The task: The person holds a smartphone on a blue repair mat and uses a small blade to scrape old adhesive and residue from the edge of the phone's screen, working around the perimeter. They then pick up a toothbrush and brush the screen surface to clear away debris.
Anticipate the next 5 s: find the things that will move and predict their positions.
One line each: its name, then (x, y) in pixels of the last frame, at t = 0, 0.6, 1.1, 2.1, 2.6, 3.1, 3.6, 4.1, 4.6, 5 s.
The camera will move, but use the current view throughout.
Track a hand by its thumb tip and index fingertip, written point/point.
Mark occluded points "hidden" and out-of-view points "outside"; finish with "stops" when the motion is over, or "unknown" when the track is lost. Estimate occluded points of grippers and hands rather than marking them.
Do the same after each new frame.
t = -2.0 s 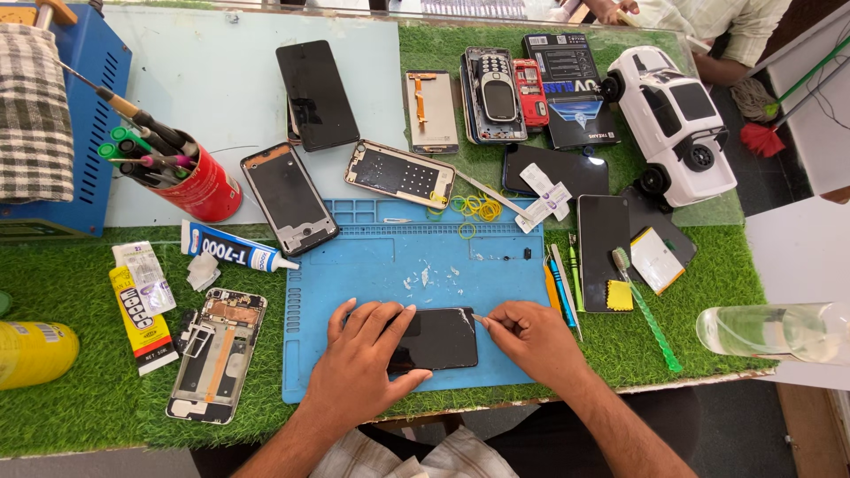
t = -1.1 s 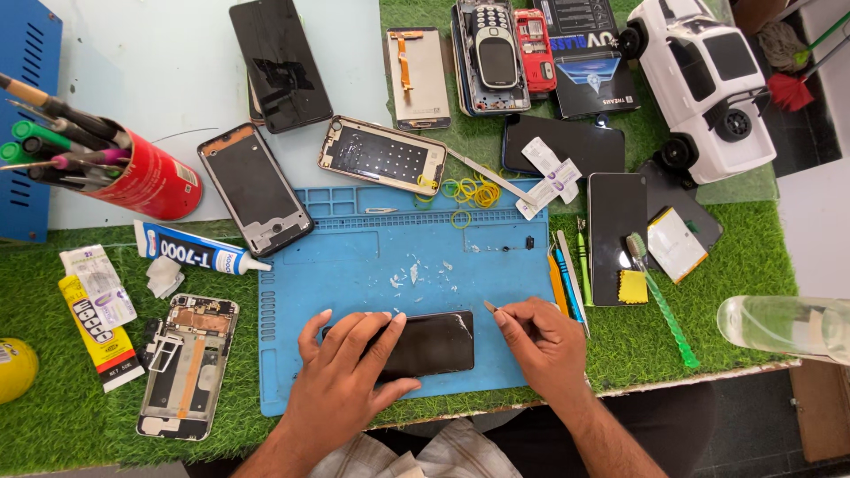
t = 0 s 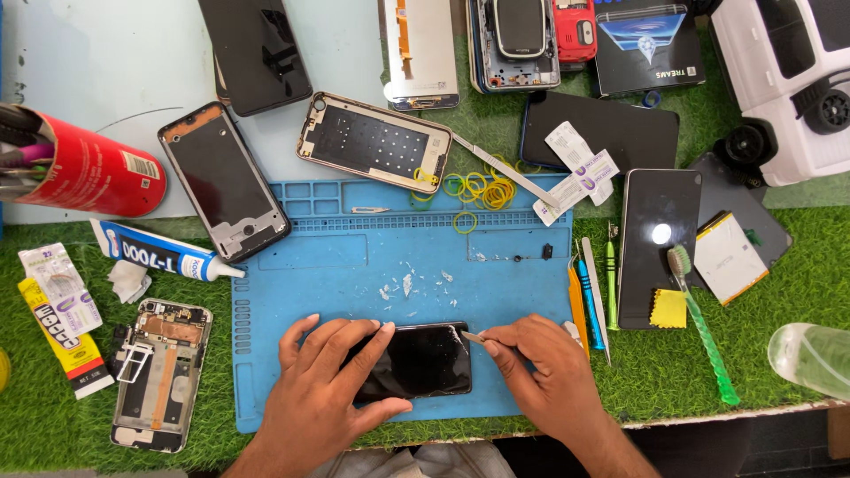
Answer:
small metal scalpel blade: (474, 339) (467, 346) (469, 346) (468, 358) (478, 328) (474, 330) (462, 339) (460, 336) (482, 333) (475, 329)
left hand: (404, 415)/(383, 333) (398, 430)/(375, 349) (402, 436)/(380, 351) (404, 431)/(381, 342) (398, 430)/(375, 341) (396, 433)/(374, 340) (400, 432)/(375, 339) (404, 428)/(377, 336) stops
right hand: (488, 347)/(487, 338) (480, 352)/(486, 348) (481, 348)/(481, 345) (479, 380)/(477, 367) (489, 341)/(499, 334) (476, 330)/(485, 326) (468, 354)/(479, 350) (468, 382)/(472, 347) (495, 342)/(501, 341) (490, 326)/(502, 326)

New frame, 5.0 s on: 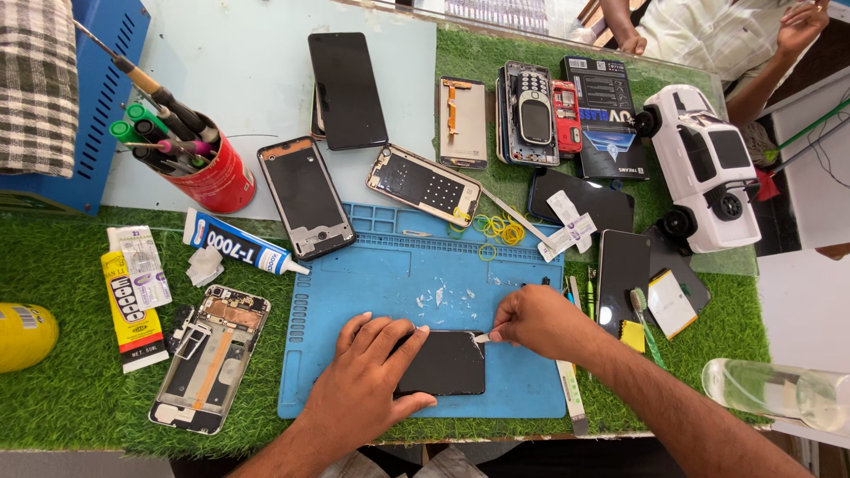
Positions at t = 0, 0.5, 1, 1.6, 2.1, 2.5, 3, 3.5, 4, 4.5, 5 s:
small metal scalpel blade: (482, 339) (479, 337) (521, 357) (491, 347) (492, 342) stops
right hand: (495, 336)/(503, 337) (487, 335)/(489, 334) (531, 358)/(544, 362) (504, 353)/(510, 357) (506, 349)/(507, 342) (500, 344)/(511, 349) (496, 339)/(503, 341) (501, 353)/(504, 349) (502, 348)/(504, 347) (495, 343)/(496, 343) (495, 343)/(496, 343)

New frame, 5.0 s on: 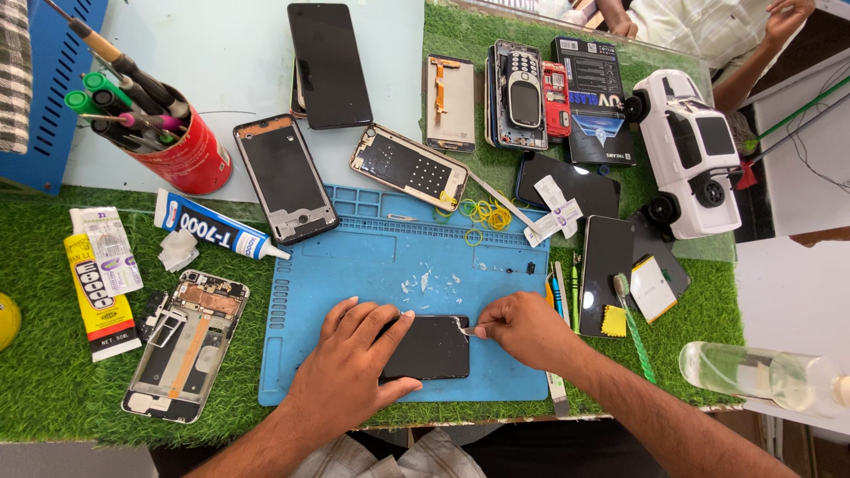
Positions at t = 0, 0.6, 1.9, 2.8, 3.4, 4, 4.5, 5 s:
right hand: (480, 333)/(481, 332) (478, 333)/(483, 334) (479, 338)/(480, 338) (478, 345)/(480, 350) (482, 358)/(485, 347) (488, 335)/(491, 339) (481, 326)/(484, 328) (479, 327)/(484, 330)

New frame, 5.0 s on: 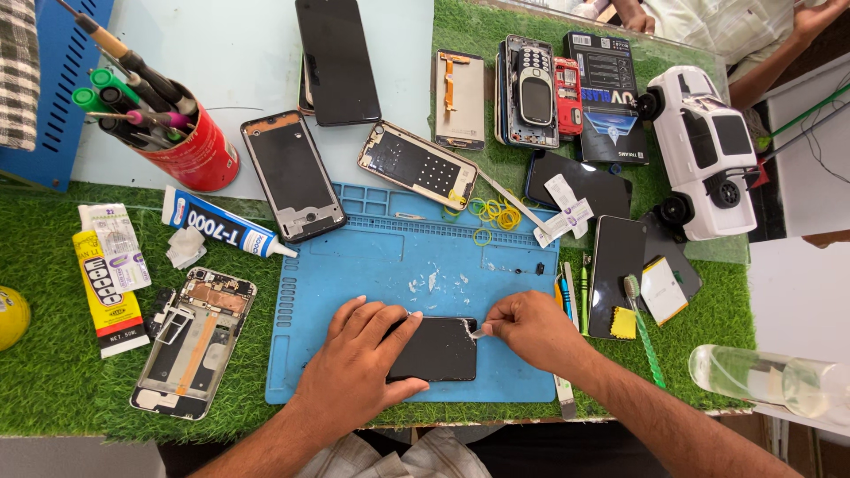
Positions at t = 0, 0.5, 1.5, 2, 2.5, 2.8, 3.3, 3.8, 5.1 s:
small metal scalpel blade: (478, 333) (478, 336) (473, 345) (494, 348) (493, 343) (487, 338) (480, 331) (477, 328) (471, 330)
right hand: (485, 328)/(491, 331) (487, 331)/(492, 336) (468, 372)/(479, 361) (512, 336)/(500, 360) (510, 349)/(494, 353) (501, 344)/(497, 342) (497, 335)/(492, 329) (492, 327)/(489, 323) (486, 326)/(482, 322)

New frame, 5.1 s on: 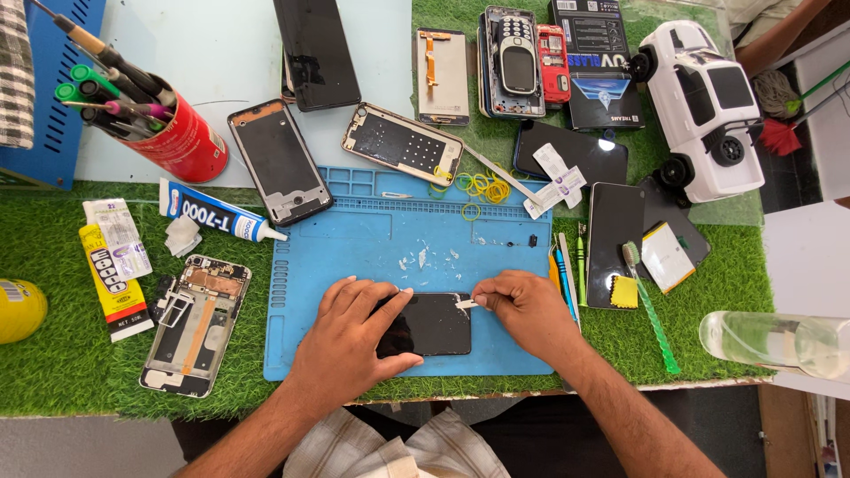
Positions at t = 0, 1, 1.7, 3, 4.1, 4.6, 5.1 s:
small metal scalpel blade: (466, 304) (469, 307) (469, 305) (468, 306) (471, 306) (472, 308) (476, 282)
right hand: (480, 298)/(477, 296) (487, 307)/(482, 303) (482, 303)/(480, 299) (484, 304)/(479, 301) (486, 308)/(483, 302) (491, 307)/(487, 302) (492, 291)/(488, 282)

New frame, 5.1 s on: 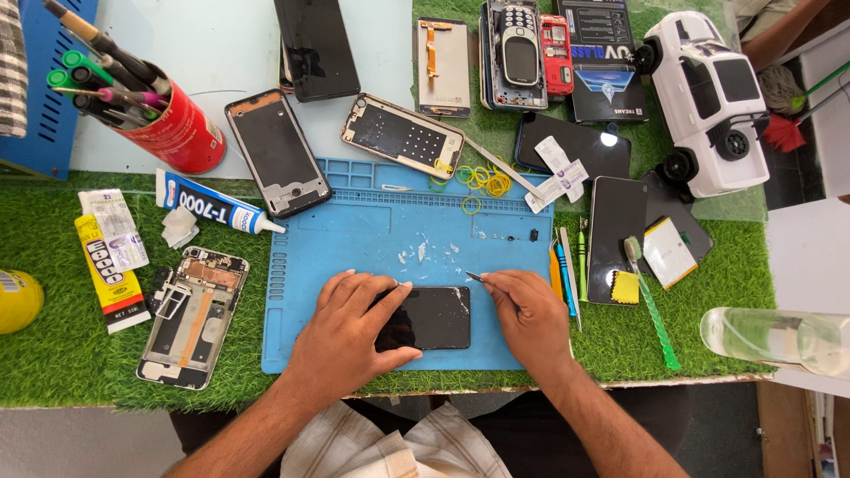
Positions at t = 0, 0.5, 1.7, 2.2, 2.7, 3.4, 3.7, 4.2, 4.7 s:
small metal scalpel blade: (474, 276) (475, 299) (467, 286) (464, 295) (472, 284) (459, 283) stops
right hand: (490, 285)/(487, 276) (489, 311)/(481, 301) (485, 291)/(483, 285) (476, 300)/(475, 291) (487, 292)/(486, 283) (472, 282)/(468, 277) (471, 284)/(468, 277) (472, 279)/(467, 278) (471, 306)/(465, 292)

